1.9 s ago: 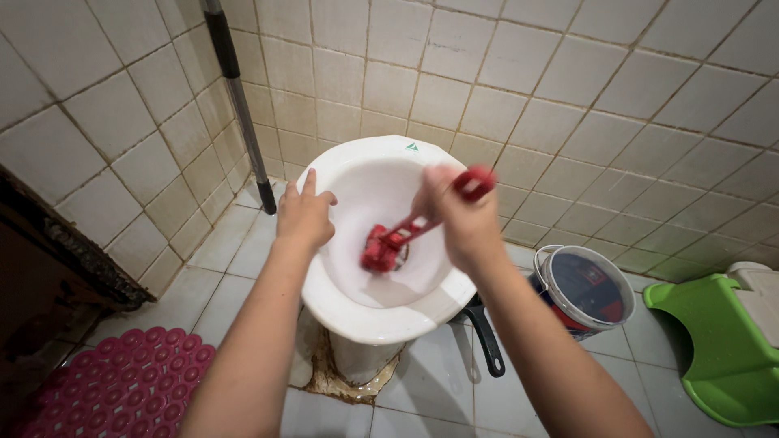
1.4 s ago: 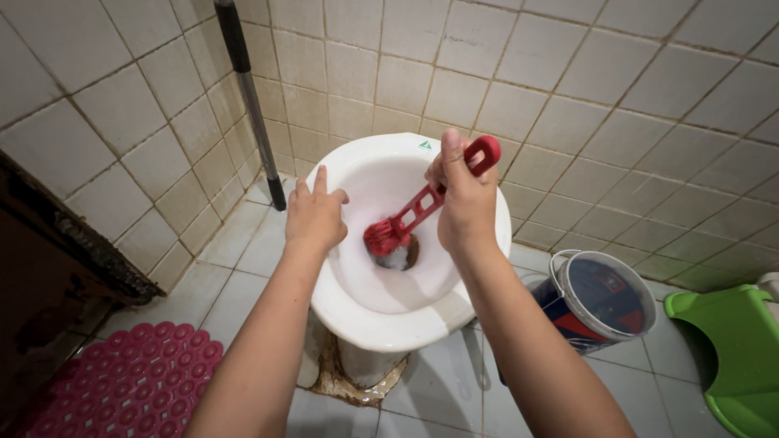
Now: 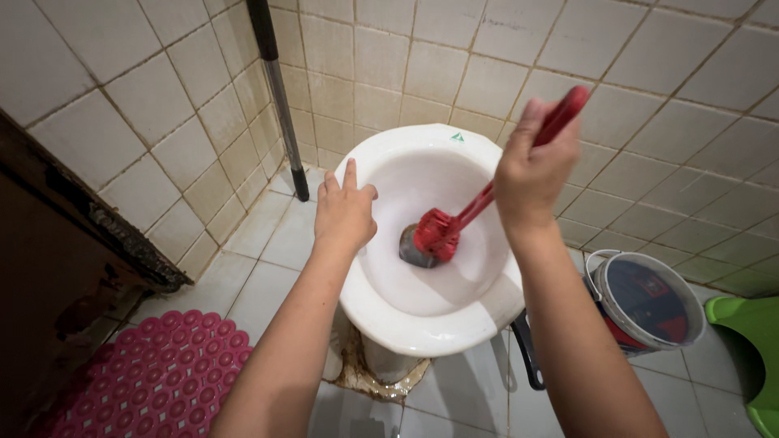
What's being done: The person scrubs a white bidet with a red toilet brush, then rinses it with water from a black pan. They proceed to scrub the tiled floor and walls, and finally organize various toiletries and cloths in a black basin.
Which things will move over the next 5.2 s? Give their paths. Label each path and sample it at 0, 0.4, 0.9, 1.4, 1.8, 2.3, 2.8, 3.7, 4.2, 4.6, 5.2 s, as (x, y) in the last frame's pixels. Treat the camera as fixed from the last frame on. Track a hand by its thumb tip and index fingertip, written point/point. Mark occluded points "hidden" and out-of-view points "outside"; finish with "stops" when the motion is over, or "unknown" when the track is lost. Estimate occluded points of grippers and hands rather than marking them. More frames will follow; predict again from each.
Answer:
red toilet brush: (482, 201) (483, 202) (461, 221) (435, 247) (420, 230) (425, 221) (430, 232) (420, 210) (437, 180) (423, 175) (484, 69)
black plastic pan with handle: (521, 326) (521, 326) (521, 326) (521, 326) (521, 326) (521, 326) (521, 326) (535, 282) (687, 81) (651, 55) (701, 57)
left hand: (359, 219)/(371, 200) (359, 216)/(371, 198) (359, 217)/(371, 201) (361, 207)/(370, 185) (366, 201)/(370, 180) (369, 198)/(371, 178) (380, 202)/(381, 179) (441, 201)/(424, 207) (470, 144)/(456, 148) (438, 151)/(432, 147) (526, 18)/(509, 11)
right hand: (521, 117)/(519, 131) (520, 122)/(528, 120) (472, 180)/(472, 189) (431, 188)/(445, 225) (427, 165)/(431, 206) (442, 143)/(442, 185) (432, 143)/(438, 185) (516, 292)/(521, 304) (595, 164)/(613, 160) (546, 168)/(556, 140) (589, 152)/(601, 146)

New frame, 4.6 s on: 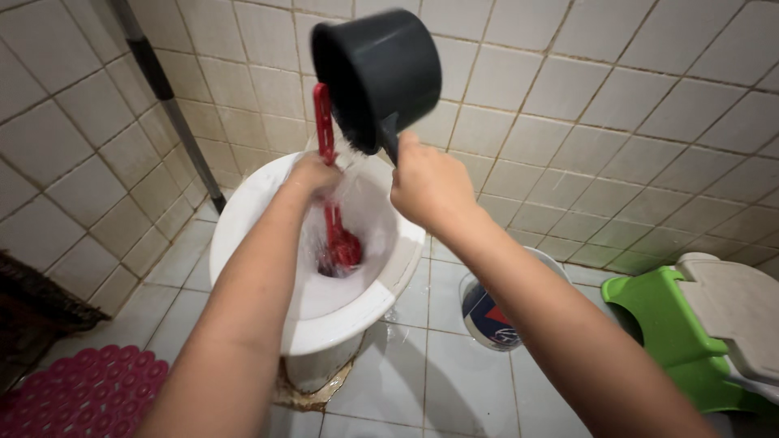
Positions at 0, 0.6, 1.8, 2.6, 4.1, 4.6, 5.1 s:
red toilet brush: (331, 195) (346, 96) (448, 272) (402, 288) (415, 299) (434, 303) (424, 314)
black plastic pan with handle: (377, 79) (439, 74) (500, 375) stops
left hand: (341, 171)/(337, 168) (368, 52)/(356, 47) (448, 277)/(460, 261) (393, 241)/(405, 224) (357, 253)/(368, 246) (379, 239)/(373, 233) (381, 247)/(378, 234)
right hand: (406, 174)/(411, 150) (442, 157)/(454, 151) (509, 303)/(510, 319) (391, 273)/(392, 253) (406, 305)/(414, 282) (426, 291)/(444, 281) (413, 305)/(425, 287)

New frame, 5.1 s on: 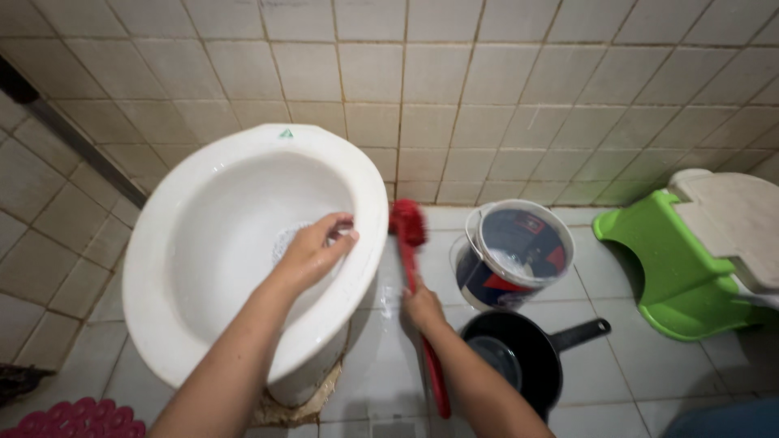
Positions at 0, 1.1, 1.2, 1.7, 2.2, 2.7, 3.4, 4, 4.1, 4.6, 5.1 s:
red toilet brush: (417, 298) (413, 416) (393, 389) (335, 401) outside (223, 412) outside outside (189, 431) outside (241, 374)
left hand: (353, 239)/(349, 222) (209, 273)/(197, 239) (198, 267)/(158, 234) (201, 262)/(170, 227) (188, 285)/(185, 245) (234, 369)/(227, 362) outside outside outside/(179, 436) outside (245, 373)/(237, 369)
right hand: (404, 290)/(416, 268) (435, 436)/(415, 407) (411, 412)/(400, 390) (355, 434)/(363, 418) outside (205, 408)/(225, 375) (267, 387)/(260, 390) (243, 405)/(237, 409) (239, 408)/(232, 410) (250, 414)/(245, 414) outside

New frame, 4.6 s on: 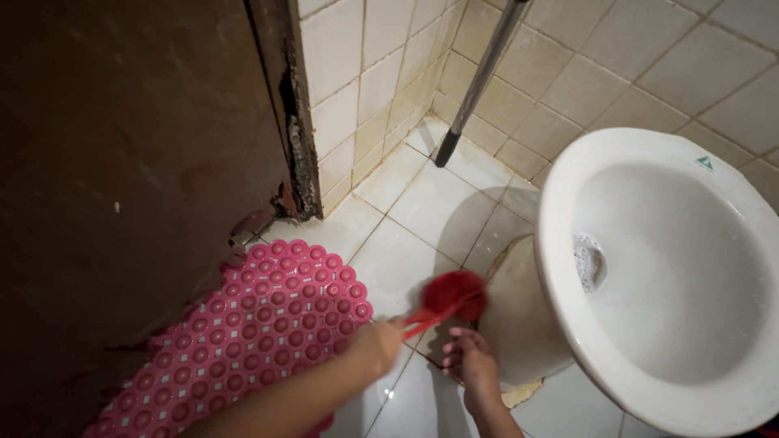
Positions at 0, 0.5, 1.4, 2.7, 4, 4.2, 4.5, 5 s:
red toilet brush: (402, 331) (461, 299) (466, 308) (479, 319) (472, 190) (612, 128) outside hidden
left hand: (391, 338)/(393, 327) (474, 302)/(453, 291) (428, 263)/(420, 269) (476, 346)/(470, 303) (482, 202)/(487, 170) (616, 141)/(631, 104) (642, 156)/(653, 104) (540, 154)/(529, 114)
right hand: (463, 336)/(454, 332) (431, 355)/(435, 338) (468, 332)/(453, 334) (469, 351)/(457, 353) (511, 218)/(471, 228) (624, 110)/(587, 138) outside (642, 230)/(640, 211)

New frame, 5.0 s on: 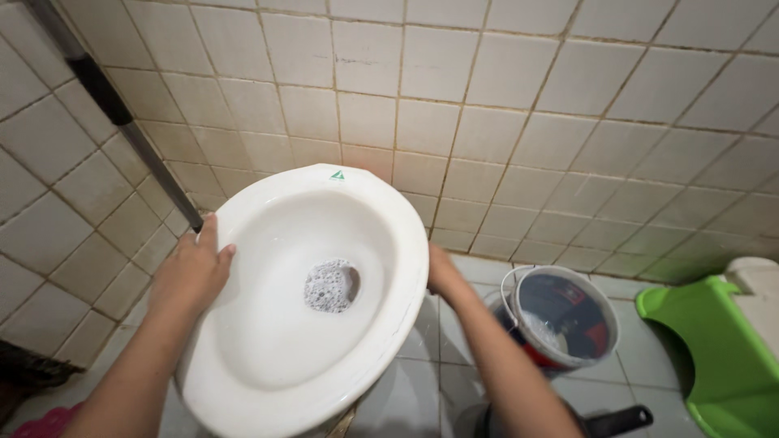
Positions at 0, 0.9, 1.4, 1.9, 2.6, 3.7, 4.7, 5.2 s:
red toilet brush: hidden hidden (401, 264) (387, 307) (406, 321) (408, 309) (370, 297) (375, 304)
left hand: (230, 250)/(207, 217) (217, 253)/(193, 217) (380, 213)/(364, 189) (389, 214)/(378, 189) (393, 225)/(366, 184) (382, 207)/(358, 174) stops
right hand: (406, 261)/(401, 245) (397, 284)/(389, 263) (406, 277)/(403, 248) (394, 323)/(378, 286) (405, 326)/(394, 290) (408, 323)/(400, 284) (390, 325)/(378, 301) (387, 330)/(374, 295)

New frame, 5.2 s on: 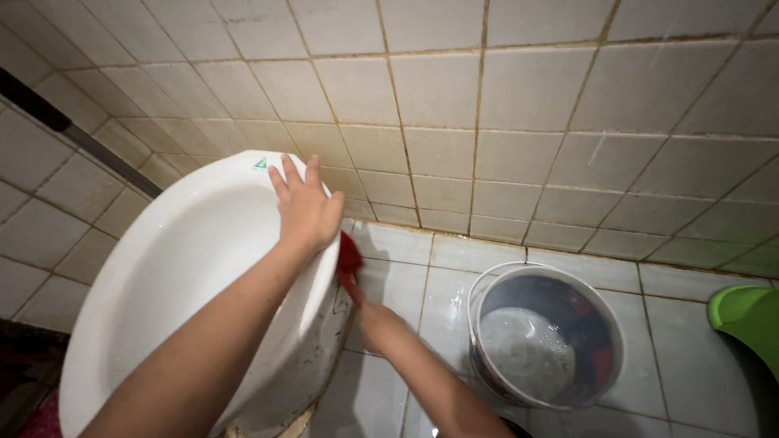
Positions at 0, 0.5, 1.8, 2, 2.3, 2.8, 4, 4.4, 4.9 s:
red toilet brush: (357, 296) (356, 303) (373, 276) (362, 260) (366, 265) (355, 315) (318, 415) (334, 435) (351, 431)
left hand: (336, 195)/(310, 156) (339, 197)/(311, 158) (331, 198)/(306, 161) (334, 195)/(299, 157) (333, 192)/(299, 159) (336, 197)/(302, 159) (340, 331)/(342, 274) (341, 338)/(340, 282) (343, 345)/(347, 289)
right hand: (368, 325)/(358, 284) (346, 326)/(357, 276) (368, 295)/(371, 241) (363, 285)/(354, 238) (365, 280)/(359, 228) (358, 347)/(358, 296) outside/(316, 409) outside/(342, 429) outside/(357, 412)

